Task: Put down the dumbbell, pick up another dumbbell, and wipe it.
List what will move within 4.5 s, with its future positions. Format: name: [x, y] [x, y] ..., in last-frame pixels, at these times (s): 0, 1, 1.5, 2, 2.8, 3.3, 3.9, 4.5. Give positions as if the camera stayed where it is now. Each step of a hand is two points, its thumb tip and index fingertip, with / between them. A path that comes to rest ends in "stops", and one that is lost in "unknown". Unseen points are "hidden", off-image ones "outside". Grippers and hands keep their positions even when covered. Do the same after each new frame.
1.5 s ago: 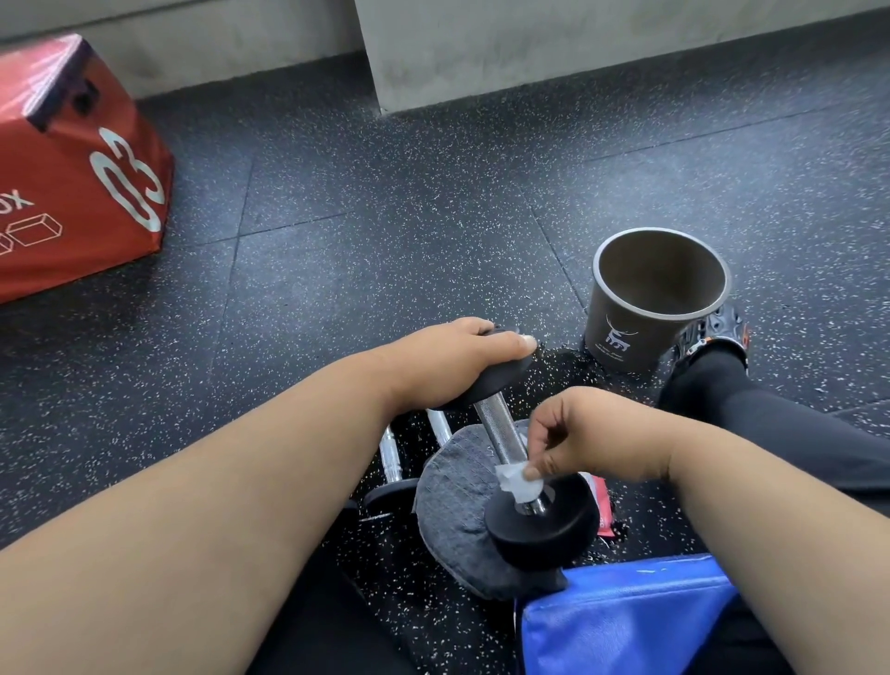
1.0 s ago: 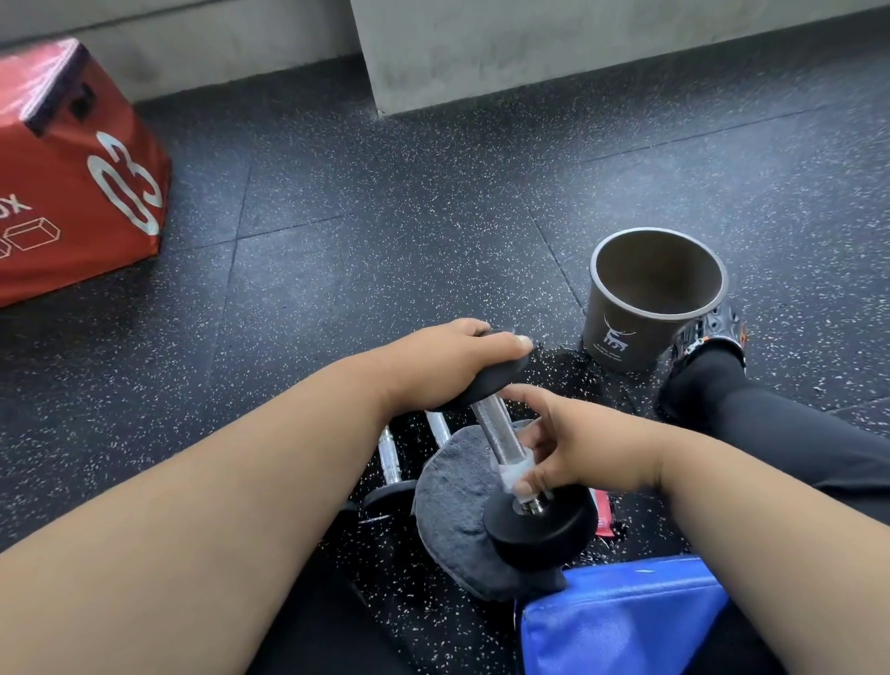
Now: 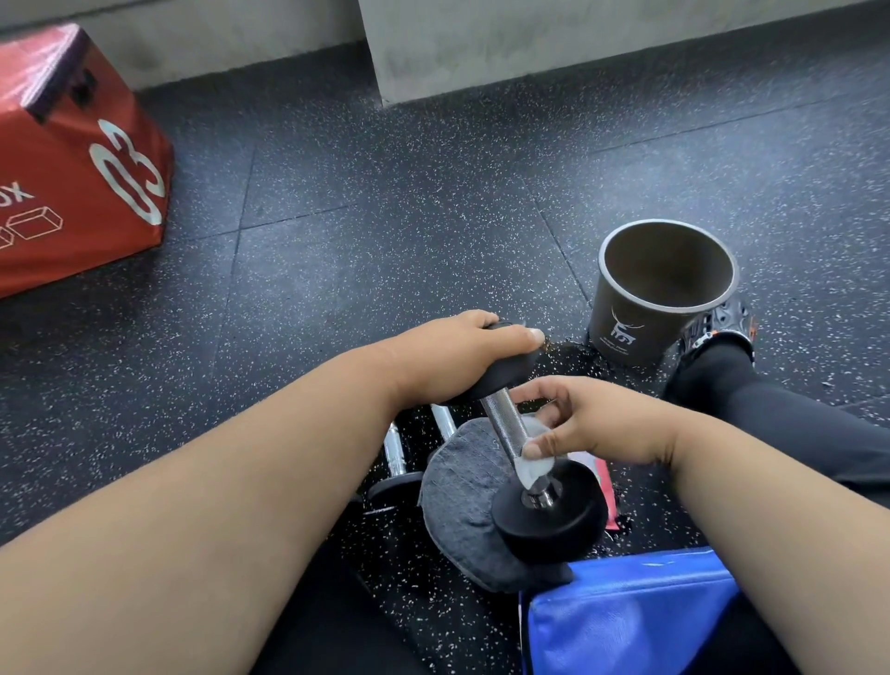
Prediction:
white wet wipe: [533, 463] [502, 402] [498, 408] [497, 411] [483, 414] [496, 419] [502, 414] [505, 412]
left hand: [545, 331]/[517, 342] [523, 325]/[482, 360] [526, 323]/[500, 370] [520, 324]/[496, 373] [530, 329]/[485, 375] [539, 331]/[502, 371] [525, 323]/[497, 365] [533, 333]/[501, 364]
right hand: [521, 462]/[503, 409] [474, 412]/[505, 408] [471, 400]/[530, 397] [502, 415]/[522, 409] [483, 393]/[482, 401] [473, 414]/[474, 417] [499, 414]/[480, 410] [495, 451]/[481, 438]

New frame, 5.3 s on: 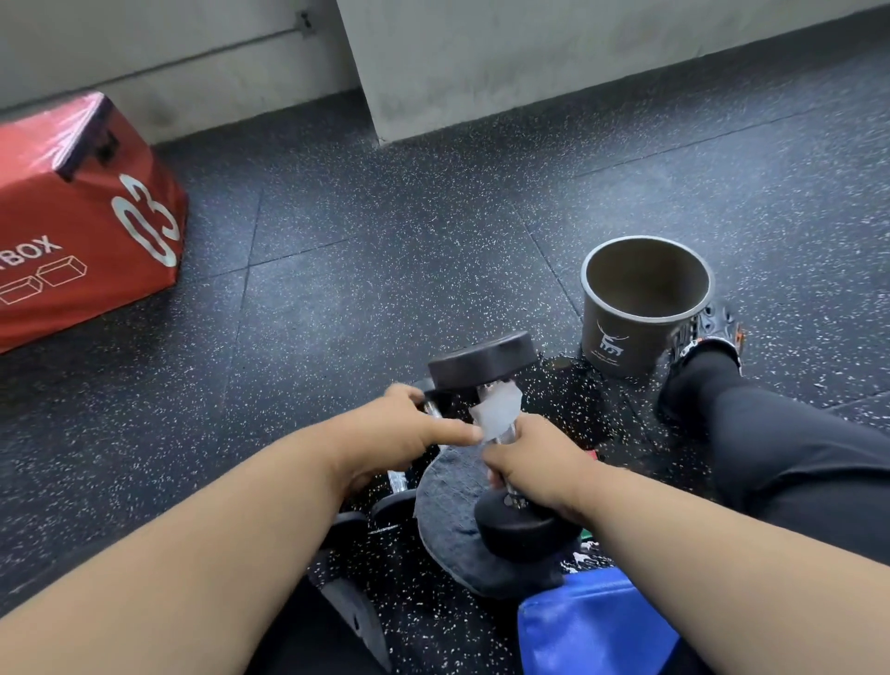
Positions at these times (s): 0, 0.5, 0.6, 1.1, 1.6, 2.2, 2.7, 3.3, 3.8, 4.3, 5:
black 5 kg dumbbell with chrome handle: [503, 443] [511, 451] [515, 451] [518, 447] [517, 445] [535, 455] [542, 458] [544, 460] [542, 451] [539, 445] [542, 442]
white wet wipe: [496, 411] [505, 416] [507, 415] [514, 406] [532, 409] hidden hidden hidden hidden [504, 422] [519, 461]
left hand: [487, 434]/[439, 406] [498, 429]/[490, 458] [490, 428]/[490, 449] [503, 415]/[509, 404] [533, 399]/[517, 397] [540, 414]/[537, 401] [518, 411]/[531, 416] [492, 436]/[516, 431] [500, 425]/[517, 444] [496, 437]/[535, 439] [512, 469]/[546, 483]
right hand: [493, 459]/[493, 471] [499, 465]/[499, 461] [504, 464]/[506, 460] [506, 466]/[503, 444] [501, 471]/[512, 458] [584, 325]/[572, 396] [586, 367]/[580, 406] [569, 374]/[558, 405] [558, 359]/[569, 394] [571, 347]/[556, 373] [571, 346]/[570, 375]

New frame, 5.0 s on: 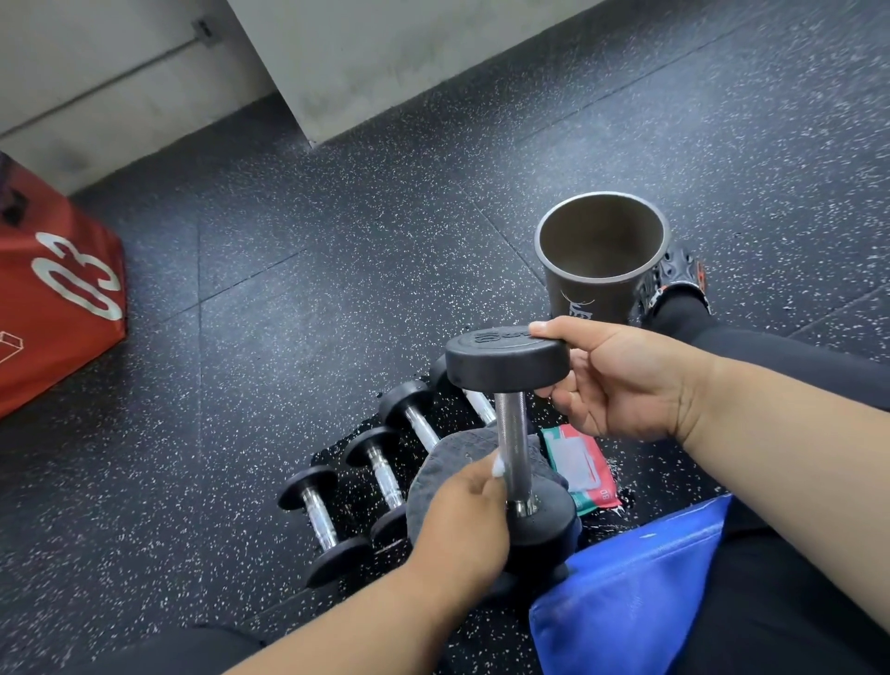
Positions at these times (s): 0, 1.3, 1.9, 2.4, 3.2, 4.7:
white wet wipe: [498, 465] [518, 443] [509, 458] [490, 464] [487, 472] [520, 512]
left hand: [492, 475]/[529, 482] [514, 463]/[508, 464] [513, 475]/[492, 483] [488, 465]/[465, 476] [485, 494]/[491, 470] [524, 522]/[510, 472]

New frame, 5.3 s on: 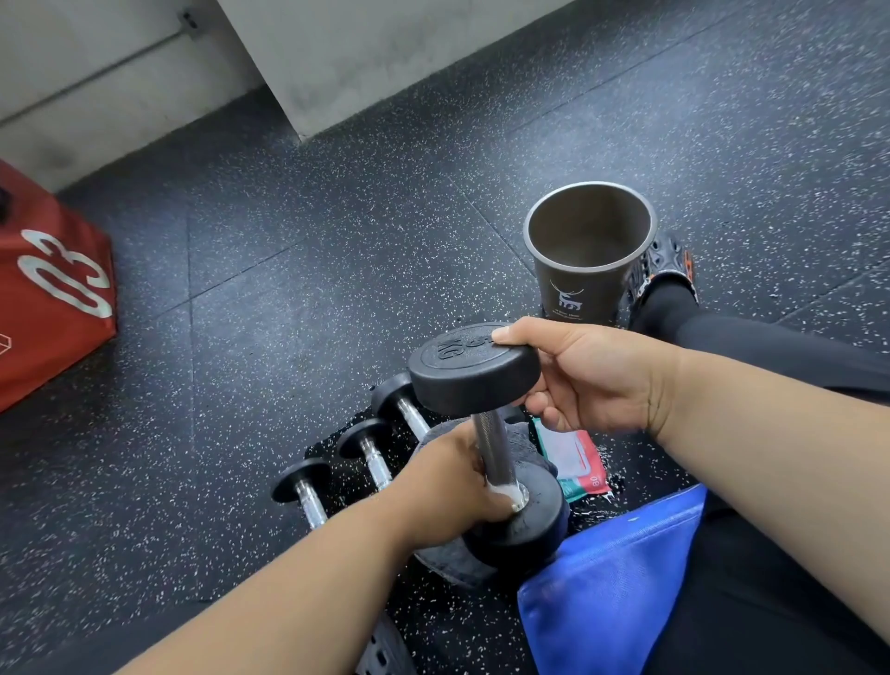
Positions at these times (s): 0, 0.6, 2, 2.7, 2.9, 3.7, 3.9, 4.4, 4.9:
black 5 kg dumbbell with chrome handle: [494, 445] [494, 443] [470, 450] [474, 457] [467, 462] [451, 445] [452, 445] [457, 440] [458, 439]
white wet wipe: [509, 495] [506, 494] [468, 489] [478, 514] [465, 515] [470, 500] [457, 499] [471, 490] [470, 491]
left hand: [515, 500]/[507, 457] [510, 505]/[522, 442] [478, 417]/[479, 412] [482, 428]/[484, 409] [482, 428]/[488, 408] [455, 403]/[443, 426] [457, 405]/[446, 425] [462, 398]/[457, 419] [464, 396]/[461, 418]
right hand: [489, 342]/[498, 372] [490, 337]/[505, 372] [505, 488]/[487, 479] [475, 521]/[482, 496] [462, 524]/[475, 497] [459, 507]/[470, 453] [446, 503]/[468, 450] [466, 499]/[466, 459] [449, 498]/[445, 465]

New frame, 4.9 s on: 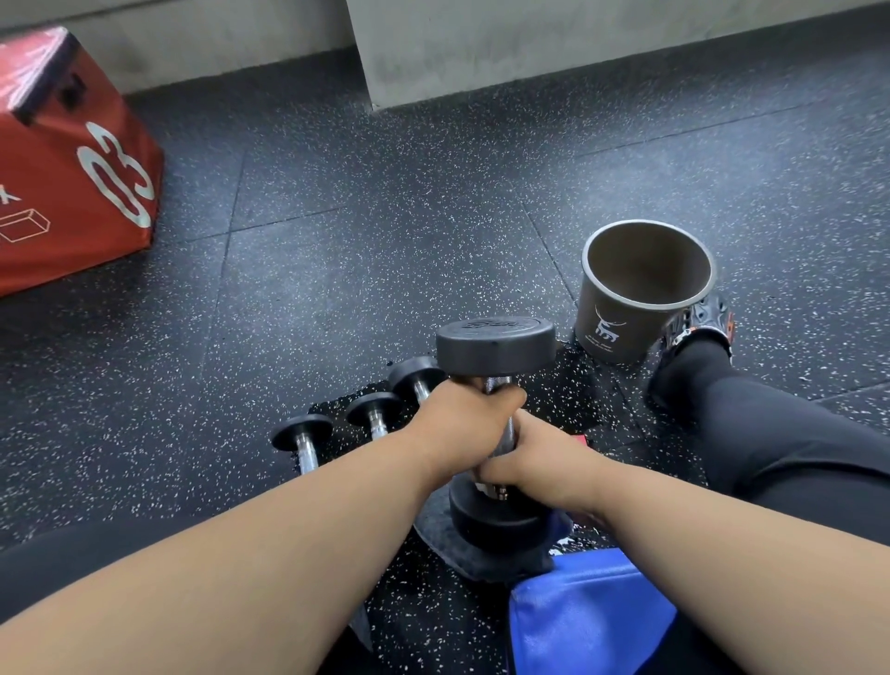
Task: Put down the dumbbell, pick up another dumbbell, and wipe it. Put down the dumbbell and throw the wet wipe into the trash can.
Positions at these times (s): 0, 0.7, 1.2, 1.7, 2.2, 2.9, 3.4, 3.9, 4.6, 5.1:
black 5 kg dumbbell with chrome handle: [498, 429] [505, 435] [504, 430] [483, 408] [532, 359] [546, 368] [542, 385] [554, 381] stops
white wet wipe: [496, 481] [494, 482] [526, 466] [611, 334] [649, 301] [654, 299] [642, 314] [621, 290] [590, 321] [568, 338]
left hand: [515, 389]/[506, 410] [518, 399]/[510, 419] [519, 393]/[510, 410] [497, 363]/[499, 378] [537, 319]/[542, 329] [549, 344]/[551, 345] [545, 363]/[542, 372] [615, 270]/[626, 285] [584, 343]/[577, 308] [554, 334]/[560, 316]
right hand: [478, 482]/[477, 450] [494, 496]/[497, 479] [546, 462]/[537, 462] [616, 326]/[605, 332] [655, 295]/[651, 307] [660, 295]/[662, 306] [647, 309]/[634, 312] [612, 276]/[615, 285] [589, 320]/[593, 298] [573, 327]/[570, 307]

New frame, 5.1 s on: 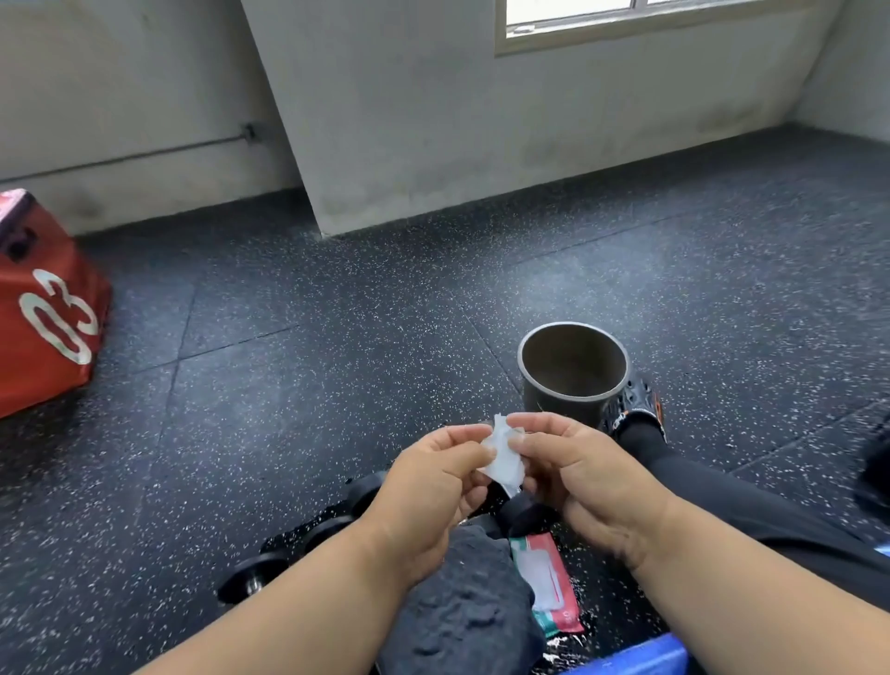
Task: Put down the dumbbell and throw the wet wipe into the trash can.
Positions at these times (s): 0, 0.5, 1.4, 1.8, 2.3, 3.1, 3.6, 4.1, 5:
white wet wipe: [502, 454] [499, 446] [517, 443] [509, 434] [491, 435] [487, 429] [487, 458] [493, 433] [599, 380]
left hand: [489, 453]/[492, 434] [490, 433]/[493, 433] [515, 430]/[515, 426] [515, 426]/[502, 420] [507, 416]/[500, 426] [484, 408]/[504, 401] [490, 414]/[487, 400] [499, 413]/[491, 391] [557, 340]/[563, 336]
right hand: [505, 443]/[500, 424] [518, 431]/[511, 419] [533, 395]/[506, 410] [531, 391]/[532, 412] [517, 420]/[504, 410] [540, 441]/[531, 440] [506, 472]/[504, 429] [533, 445]/[528, 432] [578, 404]/[560, 408]

